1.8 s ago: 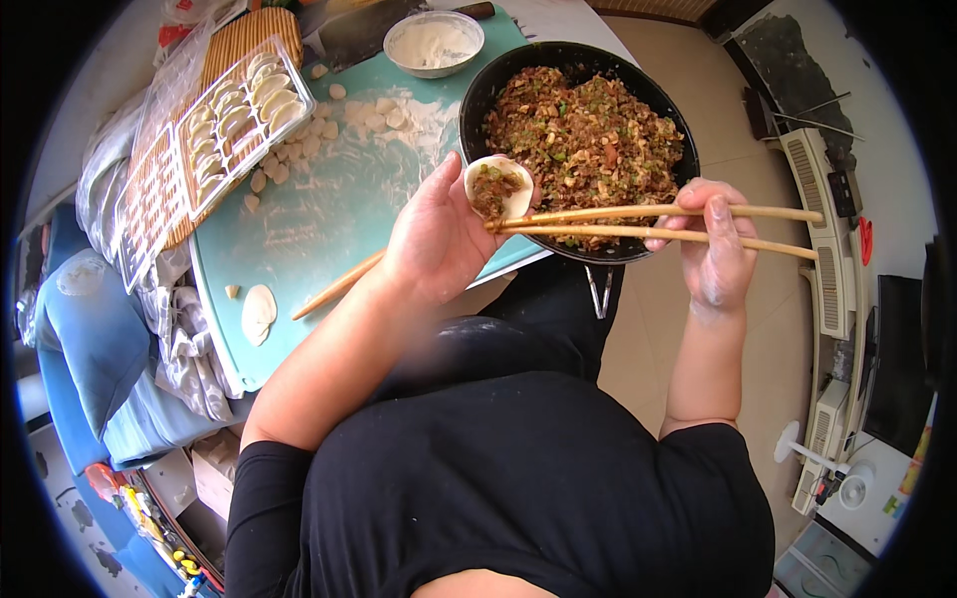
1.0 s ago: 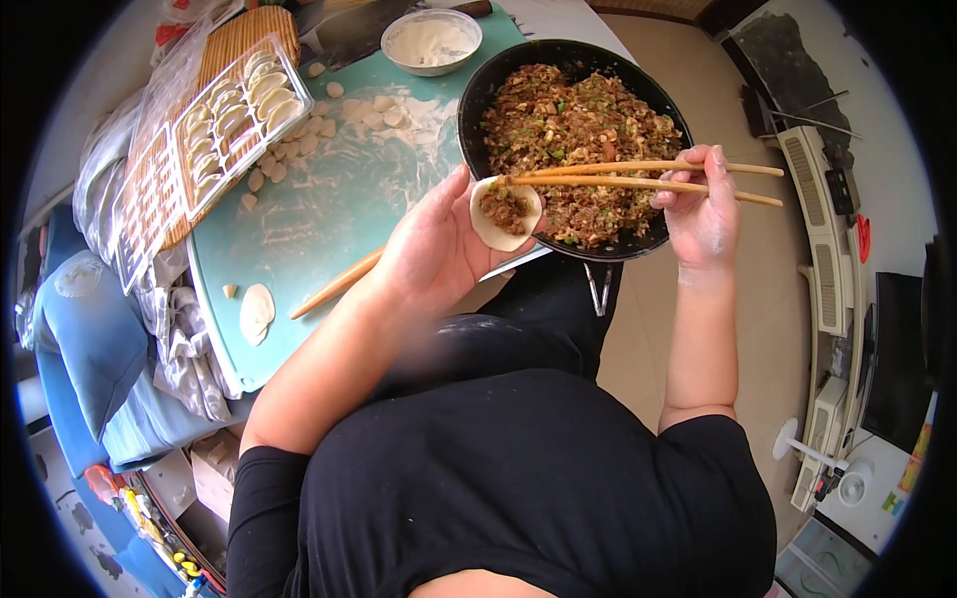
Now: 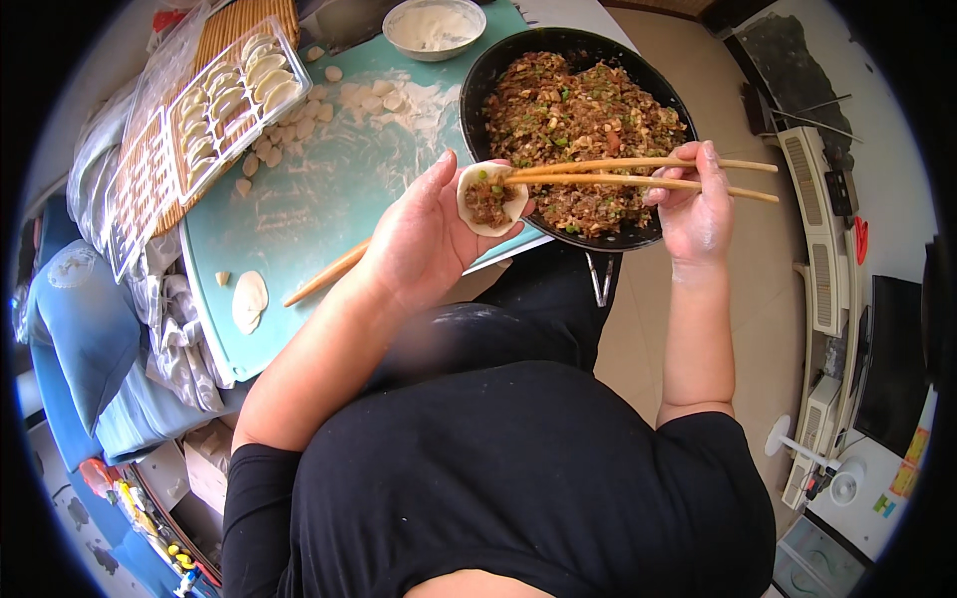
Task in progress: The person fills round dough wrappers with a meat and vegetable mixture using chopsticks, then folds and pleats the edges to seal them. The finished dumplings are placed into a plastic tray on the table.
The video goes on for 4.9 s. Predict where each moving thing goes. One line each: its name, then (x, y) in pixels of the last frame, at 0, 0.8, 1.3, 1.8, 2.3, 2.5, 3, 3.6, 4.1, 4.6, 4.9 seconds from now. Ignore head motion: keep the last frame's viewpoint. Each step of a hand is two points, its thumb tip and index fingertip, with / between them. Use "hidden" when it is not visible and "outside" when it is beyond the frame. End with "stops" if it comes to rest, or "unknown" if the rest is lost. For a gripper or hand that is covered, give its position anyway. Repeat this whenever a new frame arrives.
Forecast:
pair of long wooden chopsticks: (640, 172) (644, 178) (639, 174) (628, 172) (653, 164) (657, 183) (670, 194) (670, 267) (608, 310) (600, 317) (579, 327)
dumpling wrapper with filling: (492, 199) (484, 192) (491, 205) (491, 208) (471, 197) (473, 196) (480, 198) (461, 181) (457, 179) (457, 191) (457, 193)
left hand: (444, 151)/(513, 164) (429, 145)/(501, 158) (438, 152)/(514, 172) (441, 156)/(517, 177) (416, 152)/(494, 161) (417, 150)/(495, 159) (427, 153)/(503, 164) (402, 151)/(480, 147) (399, 151)/(476, 146) (403, 158)/(480, 158) (402, 158)/(479, 161)
right hand: (711, 148)/(686, 155) (719, 148)/(691, 155) (707, 134)/(682, 147) (689, 131)/(664, 143) (727, 153)/(700, 153) (739, 177)/(706, 171) (739, 196)/(708, 184) (722, 297)/(697, 263) (601, 369)/(603, 322) (581, 381)/(593, 331) (567, 392)/(580, 347)

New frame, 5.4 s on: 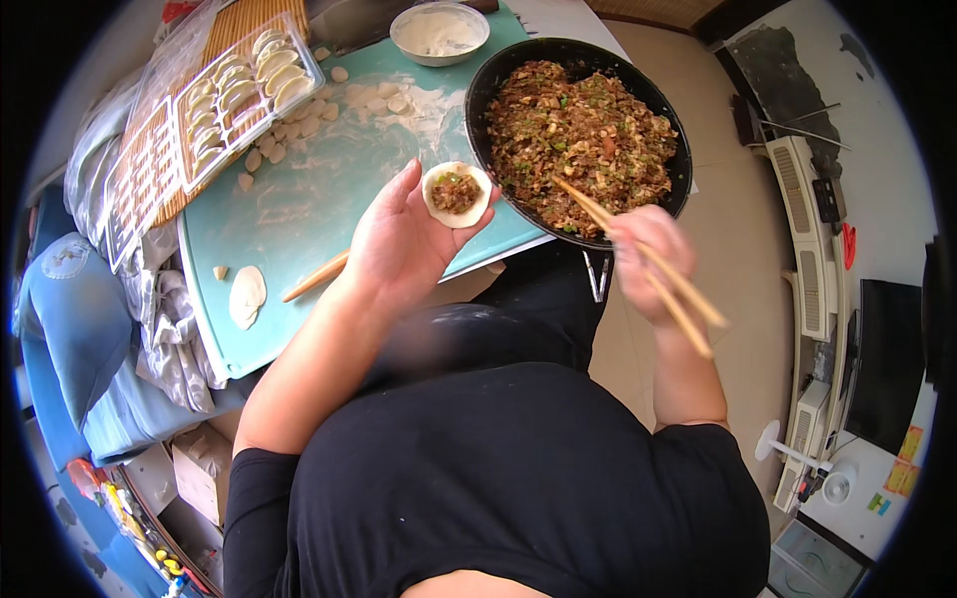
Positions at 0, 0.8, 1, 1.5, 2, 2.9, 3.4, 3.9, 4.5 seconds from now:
pair of long wooden chopsticks: (637, 251) (559, 281) stops
dumpling wrapper with filling: (456, 194) (460, 220) (451, 233) (437, 240) (443, 264) (444, 260) (436, 246) (430, 247) (423, 243)
left hand: (413, 160)/(475, 166) (416, 183)/(485, 187) (423, 204)/(469, 198) (451, 253)/(468, 201) (473, 287)/(464, 208) (452, 280)/(446, 222) (449, 281)/(434, 214) (444, 282)/(427, 216) (441, 270)/(424, 208)
right hand: (615, 237)/(622, 230) (511, 279)/(498, 261) (488, 272)/(468, 262) (471, 255)/(474, 241) (465, 262)/(465, 229) (478, 256)/(475, 230) (473, 266)/(489, 253) (493, 252)/(484, 231) (468, 253)/(472, 237)

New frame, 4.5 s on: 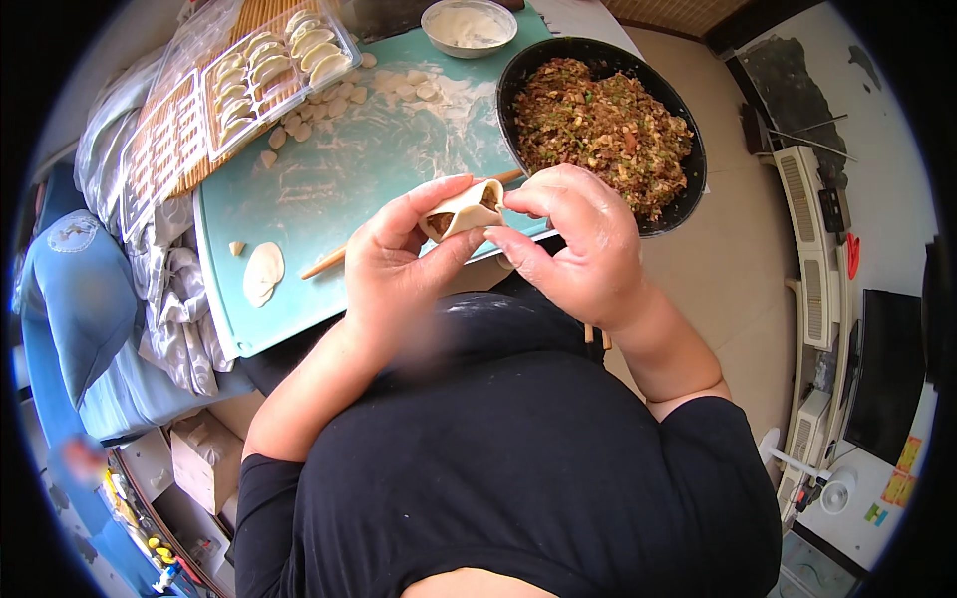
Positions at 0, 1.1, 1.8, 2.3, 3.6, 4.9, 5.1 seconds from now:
dumpling wrapper with filling: (465, 211) (474, 219) (478, 231) (485, 230) (501, 193) (502, 188) (503, 185)
left hand: (480, 239)/(467, 179) (498, 244)/(485, 183) (501, 251)/(492, 186) (508, 255)/(500, 194) (469, 212)/(458, 197) (475, 204)/(462, 199) (477, 209)/(459, 174)
right hand: (508, 223)/(516, 205) (510, 216)/(501, 191) (516, 226)/(502, 199) (522, 222)/(516, 211) (514, 209)/(500, 169) (507, 212)/(503, 166) (511, 205)/(510, 162)

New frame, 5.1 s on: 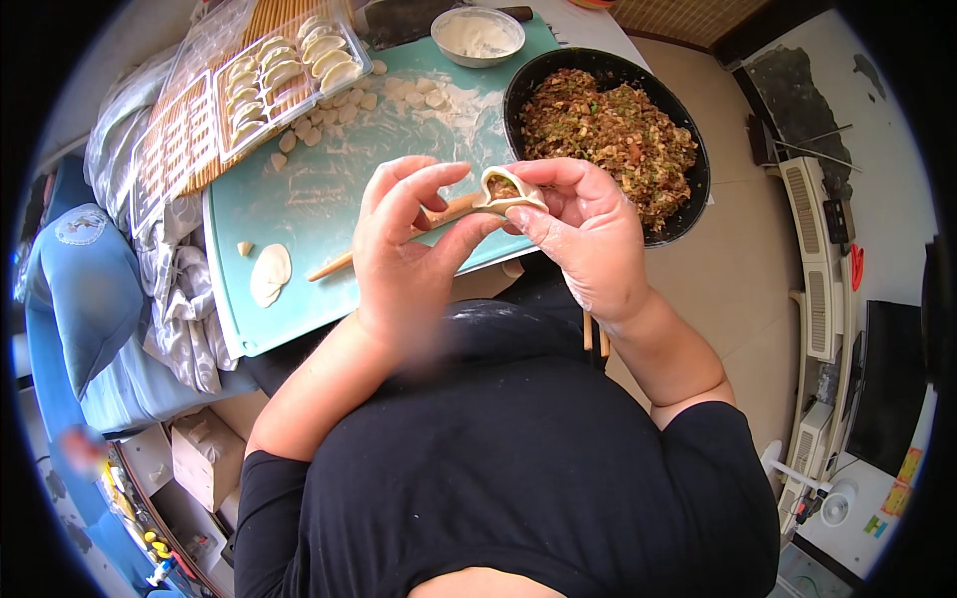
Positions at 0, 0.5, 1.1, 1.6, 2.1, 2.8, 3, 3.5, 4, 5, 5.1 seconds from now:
dumpling wrapper with filling: (508, 194) (512, 201) (513, 205) (513, 210) (507, 218) (503, 209) (498, 210) (485, 207) (452, 226) (386, 222) (378, 222)
left hand: (482, 217)/(466, 183) (486, 216)/(477, 197) (484, 216)/(487, 192) (491, 218)/(494, 188) (483, 222)/(485, 200) (477, 232)/(447, 195) (470, 216)/(451, 209) (462, 224)/(436, 188) (448, 246)/(443, 194) (391, 246)/(370, 201) (385, 246)/(361, 204)
right hand: (516, 214)/(515, 172) (514, 222)/(511, 179) (515, 216)/(510, 182) (520, 217)/(502, 183) (510, 225)/(491, 192) (522, 213)/(504, 173) (516, 217)/(496, 179) (500, 219)/(485, 176) (476, 235)/(486, 201) (415, 230)/(440, 235) (405, 229)/(433, 232)

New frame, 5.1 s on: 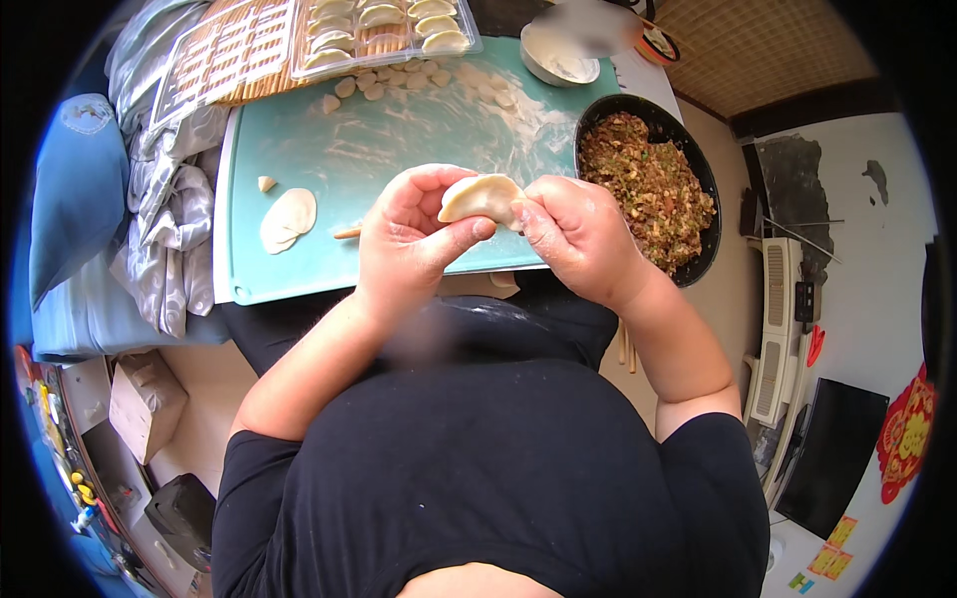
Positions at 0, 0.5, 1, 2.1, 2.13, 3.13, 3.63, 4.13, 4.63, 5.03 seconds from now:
pair of long wooden chopsticks: (628, 299) (628, 299) (628, 299) (628, 299) (628, 299) (628, 299) (628, 299) (626, 289) (738, 253) (744, 278)
dumpling wrapper with filling: (483, 199) (454, 198) (421, 97) (384, 29) stops
round dough wrapper: (293, 214) (293, 214) (293, 214) (293, 214) (293, 214) (316, 188) (523, 222) (519, 198) (508, 191) (511, 191)
left hand: (482, 224)/(468, 175) (461, 222)/(441, 164) (393, 203)/(370, 155) (271, 213)/(269, 206) (265, 213)/(265, 207) (309, 182)/(310, 173) (522, 206)/(528, 204) (521, 181)/(523, 177) stops
right hand: (515, 215)/(530, 226) (486, 221)/(502, 214) (424, 108)/(414, 95) (394, 25)/(390, 19) (392, 24)/(387, 17) (613, 214)/(605, 201) (562, 203)/(549, 196) (612, 287)/(613, 268) (752, 253)/(738, 247) (762, 276)/(744, 263)

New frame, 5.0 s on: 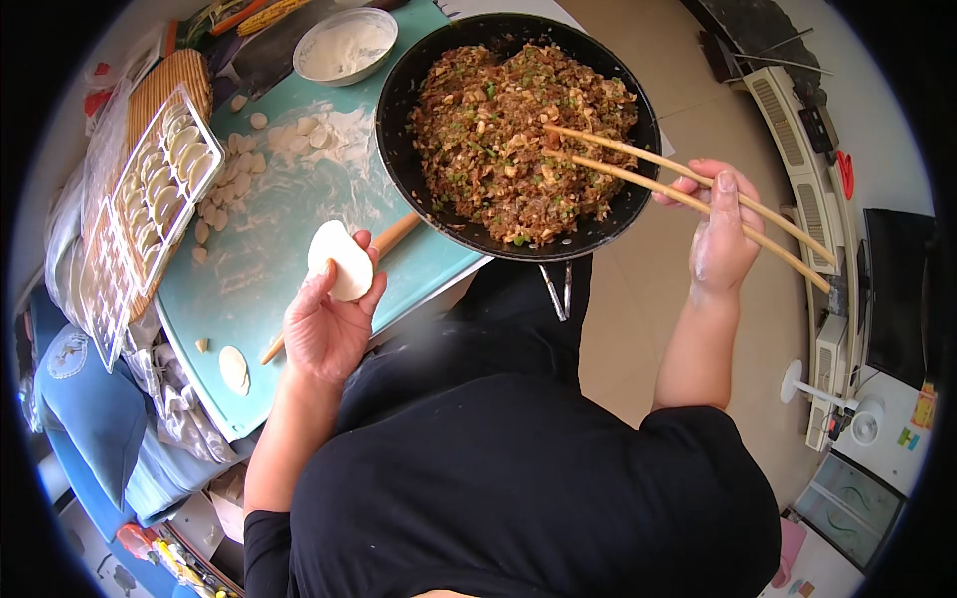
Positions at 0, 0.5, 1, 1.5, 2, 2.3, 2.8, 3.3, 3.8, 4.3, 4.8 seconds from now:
pair of long wooden chopsticks: (697, 191) (670, 174) (635, 158) (632, 157) (586, 201) (595, 175) (574, 157) (595, 160) (594, 155) (606, 191) (636, 221)
round dough wrapper: (339, 260) (355, 263) (355, 252) (361, 257) (359, 260) (364, 261) (368, 263) (372, 264) (385, 255) (438, 197) (424, 209)
left hand: (324, 265)/(340, 232) (333, 262)/(357, 234) (329, 252)/(357, 223) (334, 254)/(363, 229) stops
right hand: (727, 173)/(693, 162) (670, 147)/(642, 148) (675, 141)/(646, 144) (629, 134)/(605, 129) (569, 173)/(555, 177) (583, 153)/(564, 156) (554, 137)/(537, 147) (583, 133)/(564, 146) (617, 124)/(595, 136) (658, 169)/(617, 170) (691, 217)/(660, 198)

